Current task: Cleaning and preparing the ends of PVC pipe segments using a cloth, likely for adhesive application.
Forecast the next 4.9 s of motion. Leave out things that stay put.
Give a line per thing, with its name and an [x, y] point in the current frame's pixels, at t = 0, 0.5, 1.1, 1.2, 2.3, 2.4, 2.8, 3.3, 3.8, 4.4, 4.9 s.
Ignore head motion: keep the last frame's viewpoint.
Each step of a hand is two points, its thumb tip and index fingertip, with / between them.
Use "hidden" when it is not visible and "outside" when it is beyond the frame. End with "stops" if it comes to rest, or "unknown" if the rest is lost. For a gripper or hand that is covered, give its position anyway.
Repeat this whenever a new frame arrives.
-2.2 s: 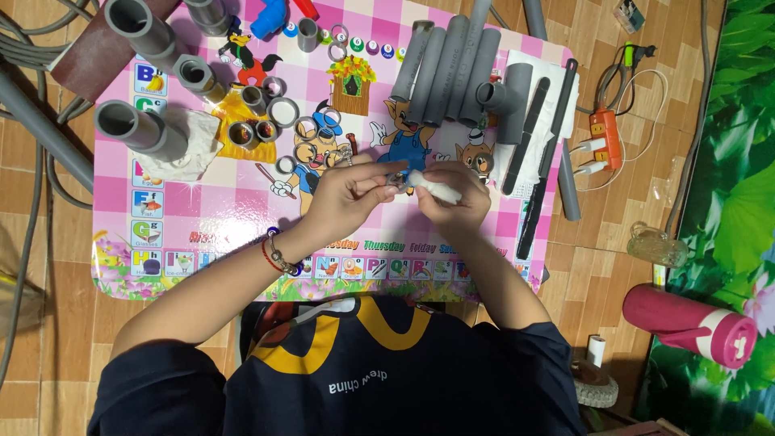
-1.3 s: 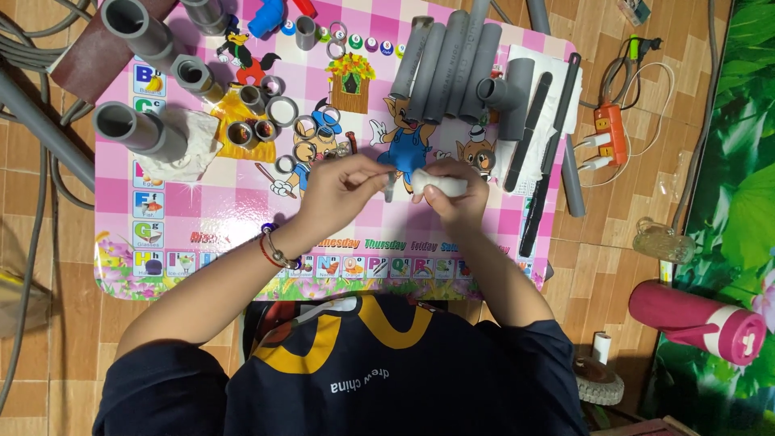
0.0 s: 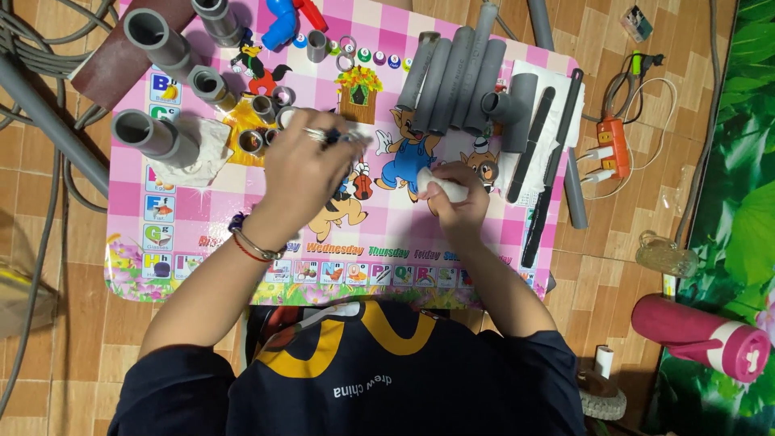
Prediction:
white cloth: [443, 187] [502, 166] [530, 149] [528, 149] [457, 200] [457, 202] [432, 221] [483, 169] [445, 186] [463, 194] [431, 206]
short gray PVC ring: hidden hidden hidden hidden [402, 183] [405, 186] [407, 189] [384, 161] [400, 181] [402, 191] [405, 195]
left hand: [360, 140]/[356, 149] [401, 186]/[409, 185] [464, 174]/[469, 183] [459, 176]/[463, 183] [402, 190]/[411, 170] [405, 196]/[414, 176] [402, 195]/[415, 176] [384, 174]/[384, 150] [396, 199]/[399, 167] [402, 202]/[407, 179] [401, 204]/[411, 185]
right hand: [433, 182]/[439, 176] [506, 163]/[513, 156] [556, 148]/[550, 147] [548, 149]/[547, 147] [433, 191]/[436, 186] [435, 193]/[438, 188] [416, 207]/[417, 201] [471, 160]/[468, 158] [438, 185]/[437, 173] [439, 184]/[443, 179] [419, 196]/[417, 190]

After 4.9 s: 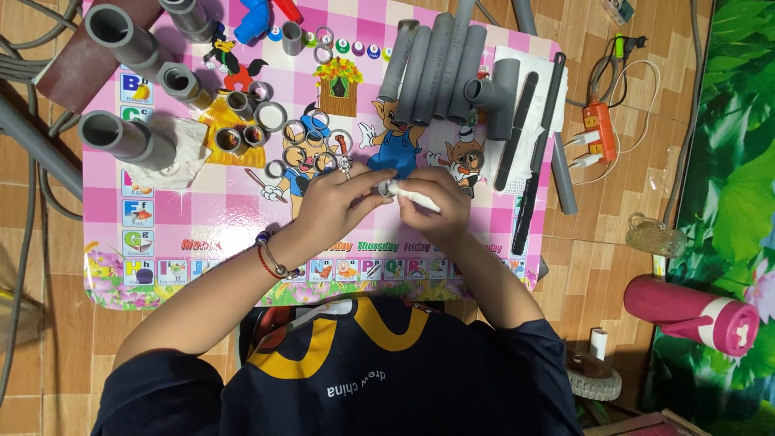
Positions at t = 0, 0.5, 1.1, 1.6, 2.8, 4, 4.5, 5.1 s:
white cloth: [415, 197] [431, 185] [393, 187] [412, 191] hidden hidden [341, 164] [401, 165]
short gray PVC ring: [387, 188] [389, 180] [384, 182] [391, 190] hidden hidden [321, 149] [378, 138]
left hand: [385, 197]/[393, 177] [387, 197]/[393, 165] [377, 179]/[383, 199] [392, 201]/[382, 177] [378, 183]/[378, 161] [279, 87]/[309, 84] [306, 145]/[329, 140] [367, 146]/[385, 117]
right hand: [403, 188]/[400, 182] [422, 180]/[426, 175] [395, 194]/[394, 185] [406, 193]/[397, 183] [361, 60]/[366, 47] unknown

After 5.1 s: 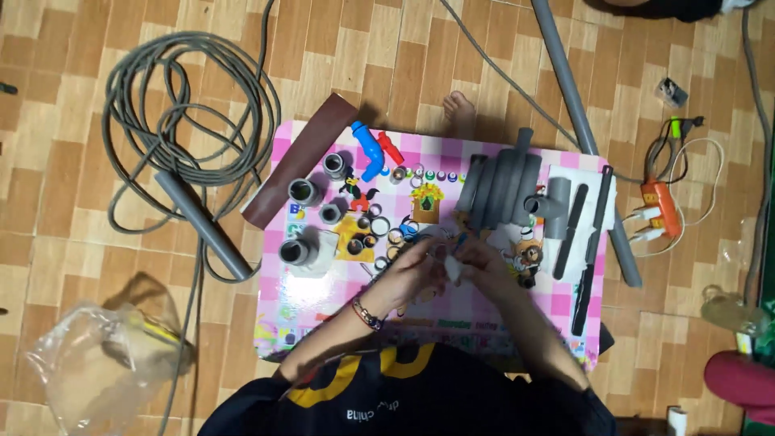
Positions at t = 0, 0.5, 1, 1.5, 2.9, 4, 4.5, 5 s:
white cloth: [453, 266] [447, 272] [460, 257] [457, 264] [466, 269] [462, 262] [502, 238] [579, 254]
short gray PVC ring: [437, 252] [455, 259] hidden hidden [439, 263] [448, 266] [377, 252] [355, 266]
left hand: [429, 258]/[443, 237] [434, 254]/[449, 244] [441, 247]/[452, 233] [436, 245]/[449, 241] [427, 238]/[444, 247] [456, 271]/[447, 255] [379, 255]/[372, 235] [354, 274]/[347, 255]
right hand: [460, 268]/[459, 257] [449, 283]/[450, 264] [448, 262]/[457, 248] [443, 262]/[452, 254] [451, 265]/[463, 254] [448, 261]/[450, 245] [499, 239]/[502, 224] [565, 252]/[576, 238]

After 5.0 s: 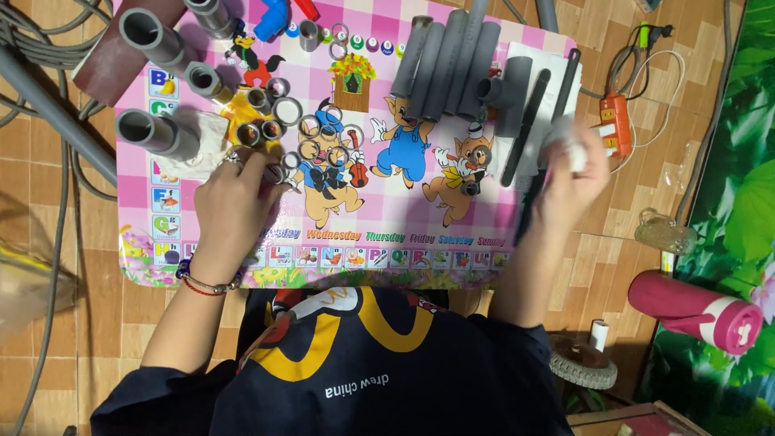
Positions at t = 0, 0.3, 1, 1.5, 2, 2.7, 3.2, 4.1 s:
white cloth: [569, 148] [500, 193] [492, 177] [444, 153] [415, 189] [440, 176] [448, 180] [431, 182]
short gray PVC ring: [480, 155] [480, 155] [480, 155] hidden hidden [401, 159] [408, 159] [410, 167]
left hand: [282, 188]/[269, 162] [292, 180]/[268, 158] [331, 195]/[315, 174] [376, 229]/[377, 199] [394, 166]/[402, 149] [391, 163]/[407, 137] [393, 165]/[406, 142] [405, 171]/[413, 154]
right hand: [552, 146]/[568, 127] [485, 210]/[489, 178] [478, 183]/[481, 161] [429, 156]/[432, 143] [398, 188]/[396, 176] [424, 176]/[432, 162] [434, 178]/[439, 167] [417, 181]/[423, 169]

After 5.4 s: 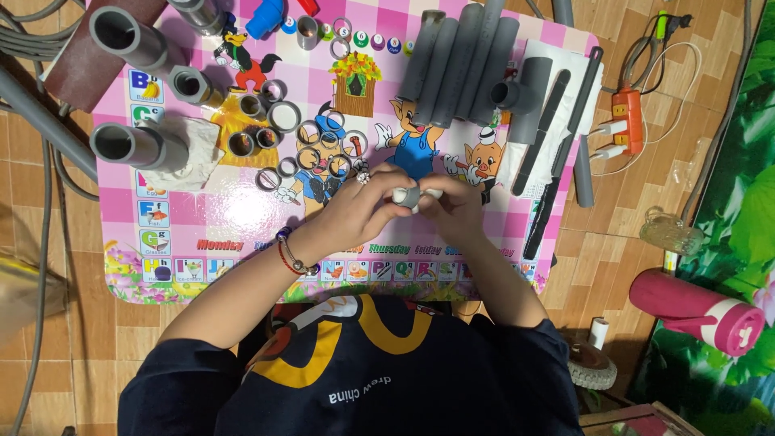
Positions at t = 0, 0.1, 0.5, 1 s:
white cloth: [424, 196] [424, 197] [458, 178] [418, 213]
short gray PVC ring: [409, 196] [412, 200] [401, 169] [402, 184]
left hand: [408, 207]/[413, 183] [408, 209]/[414, 186] [393, 177]/[403, 153] [394, 175]/[412, 182]
right hand: [423, 196]/[414, 200] [426, 195]/[415, 203] [470, 178]/[457, 170] [407, 209]/[414, 198]

